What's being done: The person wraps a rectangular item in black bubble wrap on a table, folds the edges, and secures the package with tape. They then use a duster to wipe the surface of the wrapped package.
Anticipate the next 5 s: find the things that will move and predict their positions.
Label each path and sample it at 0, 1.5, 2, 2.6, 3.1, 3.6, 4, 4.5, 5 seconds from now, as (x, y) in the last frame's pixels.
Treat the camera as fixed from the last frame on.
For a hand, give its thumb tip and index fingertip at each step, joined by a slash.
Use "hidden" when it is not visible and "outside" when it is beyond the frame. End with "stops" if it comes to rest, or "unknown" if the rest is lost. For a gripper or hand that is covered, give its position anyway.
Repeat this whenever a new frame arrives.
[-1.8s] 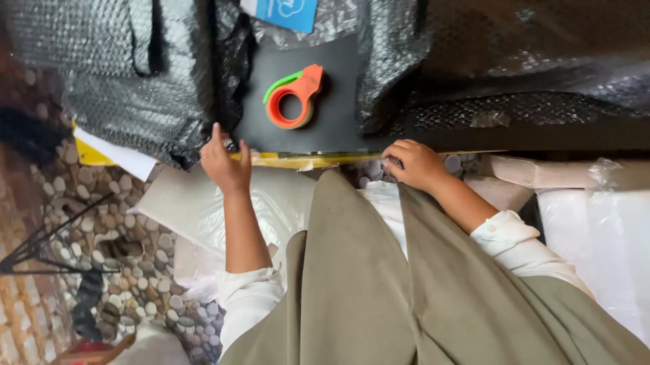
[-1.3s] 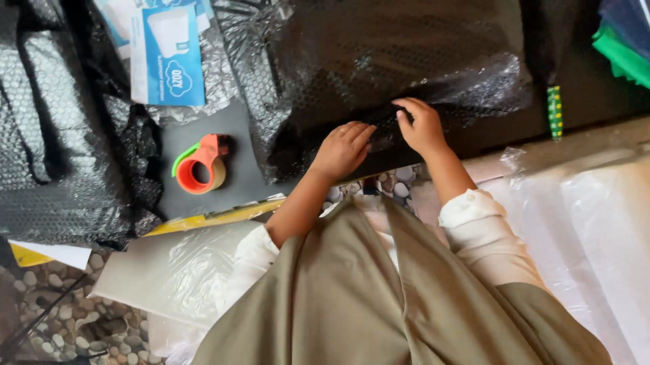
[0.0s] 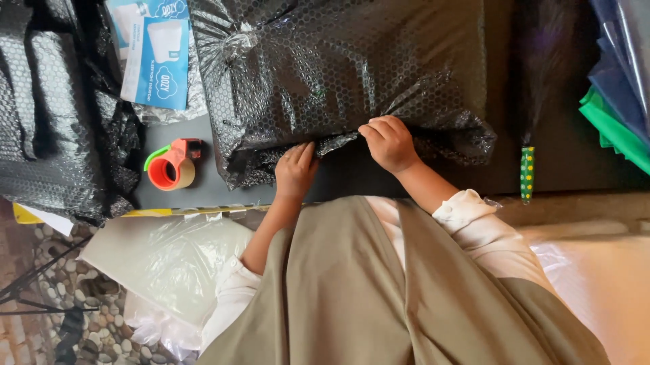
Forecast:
black bubble-wrapped package: (340, 66) (304, 84) (283, 97) (290, 103) (330, 102) (349, 70) stops
clear tape strip: hidden hidden hidden (141, 254) (249, 200) (341, 113) (336, 112) (337, 114) (334, 119)
left hand: (316, 157)/(312, 142) (150, 238)/(145, 236) (146, 216)/(134, 204) (137, 257)/(140, 265) (247, 195)/(243, 194) (332, 133)/(327, 113) (331, 130)/(327, 107) (332, 107)/(327, 105) (343, 117)/(333, 118)
right hand: (363, 127)/(361, 128) (329, 148)/(322, 111) (331, 144)/(323, 113) (332, 144)/(321, 114) (348, 139)/(330, 100) (359, 135)/(348, 93) (344, 143)/(335, 122) (346, 132)/(345, 126) (345, 146)/(338, 133)

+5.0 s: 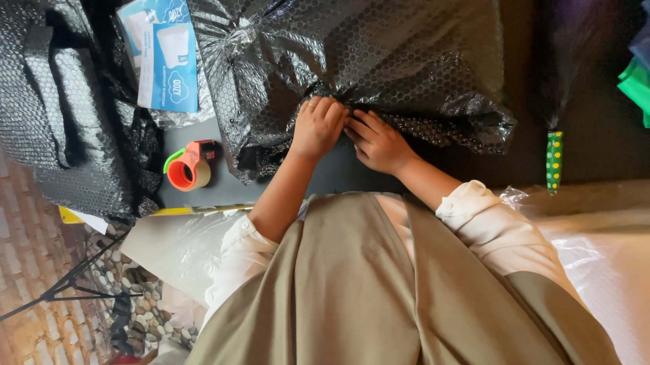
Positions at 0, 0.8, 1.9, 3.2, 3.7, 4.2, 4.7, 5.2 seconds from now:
black bubble-wrapped package: (350, 59) (336, 65) (327, 67) (317, 65) (307, 58) (303, 62) (296, 70) (282, 82)
left hand: (349, 111)/(339, 112) (233, 172)/(220, 164) (257, 162)/(246, 157) (270, 156)/(271, 150) (249, 149)/(241, 143) (247, 145)/(234, 141) (249, 143)/(236, 137) (170, 196)/(169, 186)
right hand: (353, 141)/(345, 127) (274, 174)/(251, 162) (285, 158)/(287, 161) (253, 160)/(264, 169) (264, 139)/(255, 130) (276, 164)/(274, 162) (263, 162)/(250, 155) (273, 152)/(261, 143)

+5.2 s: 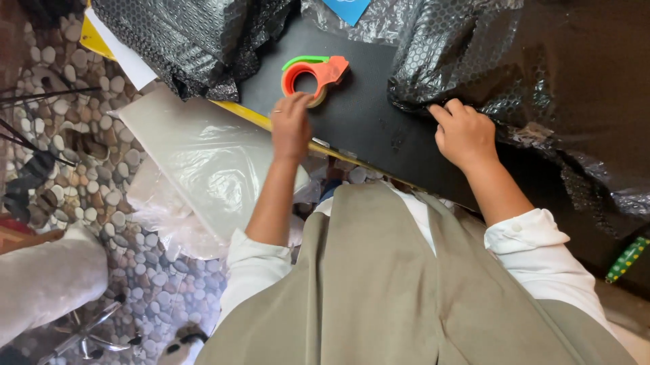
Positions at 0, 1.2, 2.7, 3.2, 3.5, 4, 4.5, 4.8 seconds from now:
black bubble-wrapped package: (528, 71) (515, 87) (607, 41) (618, 41) (601, 62) (591, 59) (588, 70) (617, 69)
clear tape strip: hidden (271, 142) (430, 101) (445, 102) (435, 101) (433, 81) (437, 81) hidden
left hand: (302, 107)/(312, 96) (262, 148)/(258, 152) (431, 100)/(429, 97) (438, 100)/(442, 100) (430, 86)/(436, 87) (432, 84)/(438, 70) (433, 87)/(439, 69) (483, 113)/(486, 101)
right hand: (440, 127)/(434, 111) (440, 125)/(433, 111) (432, 106)/(445, 85) (438, 105)/(453, 84) (439, 109)/(450, 100) (440, 114)/(439, 99) (422, 137)/(414, 124) (494, 184)/(501, 180)

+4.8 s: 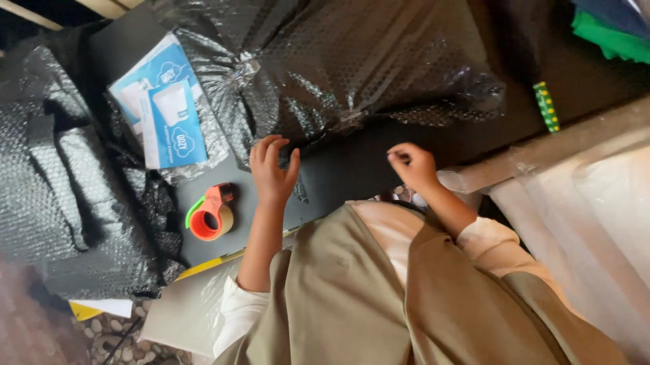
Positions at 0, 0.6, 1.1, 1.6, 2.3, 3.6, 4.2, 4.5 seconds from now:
black bubble-wrapped package: (330, 56) (327, 48) (334, 39) (329, 51) (325, 79) (326, 73) stops
left hand: (296, 148)/(288, 143) (449, 111)/(466, 100) (438, 138)/(442, 138) (437, 124)/(451, 103) (352, 139)/(351, 132) (433, 138)/(445, 128) (451, 118)/(455, 113) (449, 102)/(444, 100)
right hand: (389, 156)/(389, 150) (470, 118)/(476, 109) (450, 153)/(445, 117) (446, 122)/(450, 115) (459, 83)/(464, 81) (465, 145)/(473, 122) (452, 120)/(448, 113) (456, 109)/(466, 103)

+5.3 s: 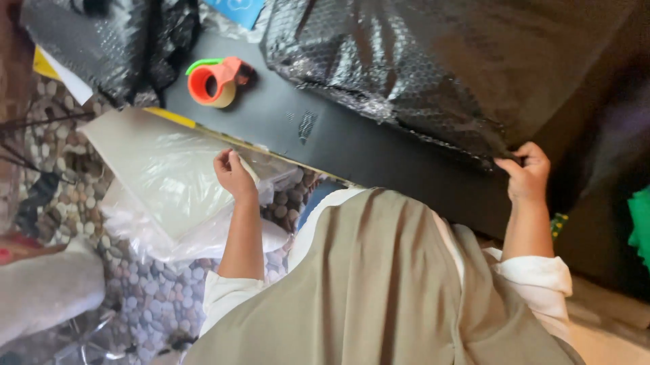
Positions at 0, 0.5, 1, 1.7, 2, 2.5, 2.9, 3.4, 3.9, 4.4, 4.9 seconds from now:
black bubble-wrapped package: (447, 56) (430, 65) (421, 85) (378, 68) (385, 47) (397, 38) (399, 38) (412, 30) (432, 19) (421, 19) (470, 8)
clear tape strip: hidden hidden (211, 136) (347, 185) (435, 175) (436, 165) (441, 164) (440, 160) hidden hidden hidden
left hand: (231, 154)/(230, 151) (208, 142)/(219, 146) (208, 142)/(209, 144) (344, 183)/(342, 173) (417, 182)/(427, 172) (422, 174)/(435, 160) (428, 178)/(448, 156) (442, 168)/(451, 151) (393, 144)/(381, 146) (410, 143)/(390, 123) (341, 30)/(308, 5)
right hand: (495, 159)/(516, 158) (455, 168)/(473, 170) (449, 171)/(469, 174) (439, 169)/(456, 166) (433, 171)/(450, 167) (430, 170)/(446, 168) (431, 173)/(446, 169) (431, 167)/(451, 170) (562, 58)/(586, 41) outside/(575, 23) (523, 109)/(524, 116)

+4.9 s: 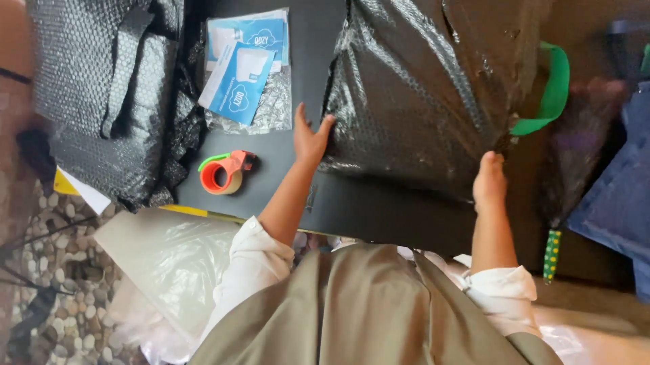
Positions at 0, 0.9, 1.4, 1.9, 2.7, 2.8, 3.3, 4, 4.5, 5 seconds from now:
black bubble-wrapped package: (429, 86) (373, 107) (390, 113) (391, 115) (389, 132) (391, 129) (400, 119) (398, 123) (394, 124) (391, 127)
left hand: (332, 117)/(301, 103) (295, 183)/(268, 167) (287, 174)/(263, 160) (364, 198)/(381, 194) (357, 204)/(362, 198) (362, 218)/(365, 214) (384, 217)/(402, 194) (416, 227)/(412, 223) (412, 215)/(411, 218) (368, 211)/(370, 196)
right hand: (493, 151)/(496, 155) (520, 114)/(555, 100) (512, 186)/(520, 188) (395, 259)/(392, 232) (430, 136)/(434, 134) (453, 129)/(446, 128) (452, 197)/(479, 192) (439, 215)/(439, 211) (444, 204)/(458, 197) (454, 200)/(464, 204)

